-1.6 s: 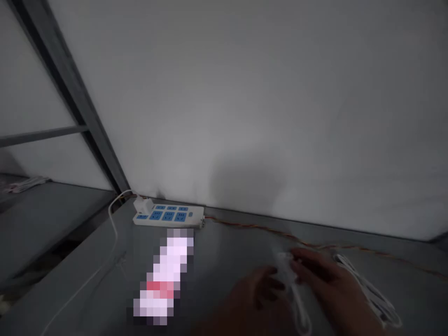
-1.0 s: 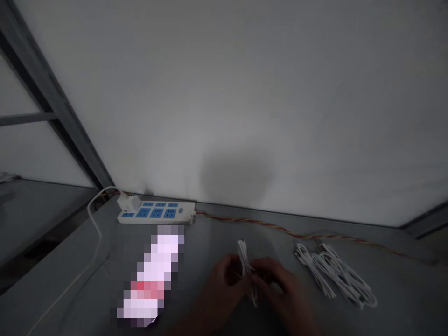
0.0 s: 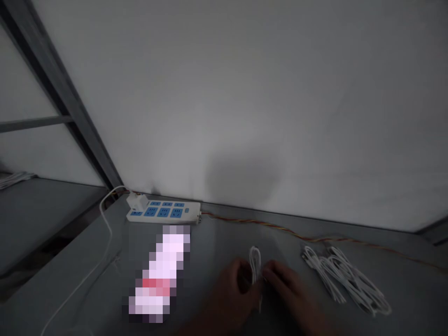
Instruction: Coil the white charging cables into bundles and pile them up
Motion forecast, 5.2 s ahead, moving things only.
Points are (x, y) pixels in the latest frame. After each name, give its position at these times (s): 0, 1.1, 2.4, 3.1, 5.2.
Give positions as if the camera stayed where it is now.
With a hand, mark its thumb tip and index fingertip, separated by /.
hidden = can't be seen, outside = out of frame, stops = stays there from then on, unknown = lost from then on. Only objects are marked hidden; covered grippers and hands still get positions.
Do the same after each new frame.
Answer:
white charging cable: (256, 274) (260, 282) (239, 259) (230, 259) (224, 259)
white charging cable: (323, 273) (323, 273) (323, 273) (294, 263) (263, 276)
thin twist tie: hidden hidden (283, 241) hidden (275, 238)
left hand: (260, 280)/(255, 277) (263, 282)/(258, 282) (244, 261)/(241, 243) (230, 257)/(226, 238) (257, 282)/(262, 271)
right hand: (263, 267)/(264, 283) (268, 265)/(270, 280) (284, 240)/(281, 239) (291, 259)/(287, 248) unknown

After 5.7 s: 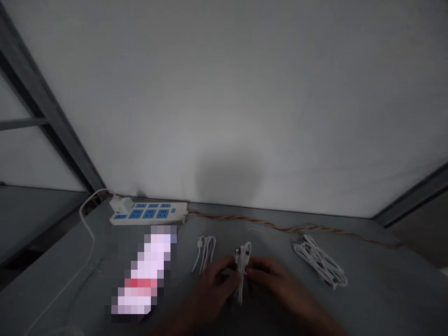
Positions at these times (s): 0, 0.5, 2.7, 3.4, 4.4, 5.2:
white charging cable: (242, 269) (242, 268) (220, 254) (226, 265) (229, 268) (230, 272)
right hand: (245, 267)/(238, 265) (244, 267)/(243, 277) (251, 257)/(252, 269) (239, 271)/(239, 280) (240, 269)/(238, 275) (240, 269)/(241, 282)

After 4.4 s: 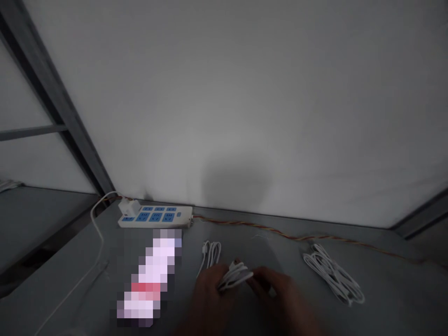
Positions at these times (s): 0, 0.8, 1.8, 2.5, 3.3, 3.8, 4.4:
white charging cable: (235, 276) (240, 281) (240, 269) (217, 259) stops
white charging cable: (325, 274) (325, 274) (313, 263) (264, 266) (242, 276) (241, 277) (248, 276)
left hand: (238, 270)/(236, 287) (238, 275)/(239, 283) (229, 269)/(237, 263) (236, 277)/(242, 268) (242, 280)/(241, 289) unknown
right hand: (246, 277)/(244, 283) (247, 278)/(247, 291) (325, 254)/(318, 254) (264, 254)/(257, 265) (251, 273)/(248, 279) (255, 276)/(244, 273) (259, 289)/(260, 300)

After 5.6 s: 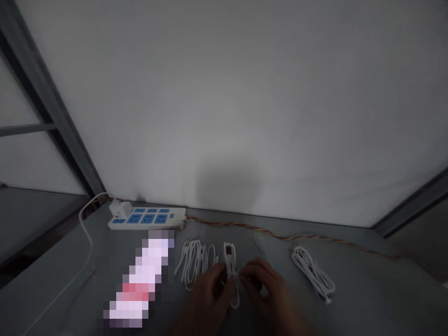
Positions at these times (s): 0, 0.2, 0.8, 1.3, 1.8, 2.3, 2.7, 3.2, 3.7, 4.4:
white charging cable: (232, 273) (234, 273) (217, 263) (229, 259) (223, 256) stops
white charging cable: (310, 272) (310, 272) (310, 272) (310, 272) (297, 260) (285, 250) (244, 274) (237, 267) (236, 266) (233, 272)
thin twist tie: hidden hidden (240, 266) (261, 245) hidden hidden hidden hidden hidden hidden
left hand: (235, 276)/(233, 288) (236, 281)/(235, 292) (217, 258)/(221, 260) (226, 281)/(235, 271) (231, 292)/(236, 278) (238, 295)/(246, 282) (239, 299)/(244, 269) (234, 291)/(239, 259) (233, 281)/(236, 265) (237, 273)/(237, 271)
right hand: (242, 276)/(240, 284) (243, 276)/(244, 286) (254, 263)/(258, 277) (268, 242)/(265, 245) unknown

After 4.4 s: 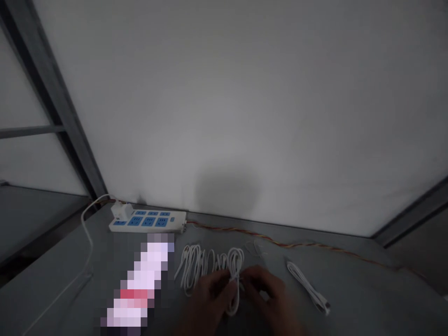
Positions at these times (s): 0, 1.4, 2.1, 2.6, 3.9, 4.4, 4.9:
white charging cable: (234, 278) (225, 267) (239, 276) (241, 271) (233, 263) stops
white charging cable: (307, 287) (307, 287) (299, 254) (280, 264) (240, 283) (239, 280) (239, 277)
left hand: (238, 279)/(237, 278) (220, 266)/(219, 250) (239, 302)/(243, 283) (245, 304)/(245, 299) (234, 298)/(232, 276) (236, 304)/(233, 275) (237, 303)/(236, 279)
right hand: (242, 278)/(239, 280) (255, 275)/(253, 284) (290, 249)/(287, 241) (274, 253)/(270, 243) (246, 280)/(242, 278) (246, 281)/(239, 284) (248, 282)/(241, 288)

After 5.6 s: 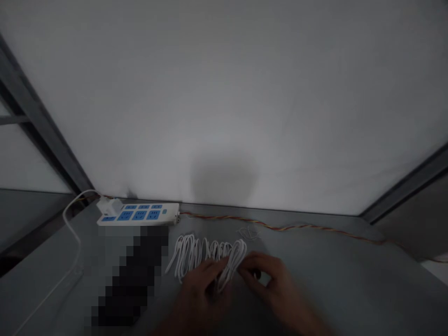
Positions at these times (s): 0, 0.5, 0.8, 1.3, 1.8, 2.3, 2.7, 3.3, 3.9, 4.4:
white charging cable: (232, 264) (229, 268) (231, 266) (235, 269) (226, 262) (227, 265) (226, 259) (217, 255) (203, 233) (202, 249)
left hand: (223, 282)/(233, 261) (226, 283)/(234, 273) (224, 277)/(231, 266) (222, 270)/(230, 255) (226, 268)/(230, 269) (229, 268)/(232, 266) (226, 260)/(223, 267) (219, 258)/(214, 241) (199, 243)/(200, 221) (199, 252)/(201, 254)
right hand: (239, 269)/(233, 275) (239, 272)/(230, 274) (242, 268)/(234, 271) (245, 270)/(235, 270) (244, 280)/(238, 284) (231, 271)/(227, 283) (233, 274)/(231, 282) (245, 250)/(244, 257) (251, 242)/(247, 242) (240, 252)/(236, 250)

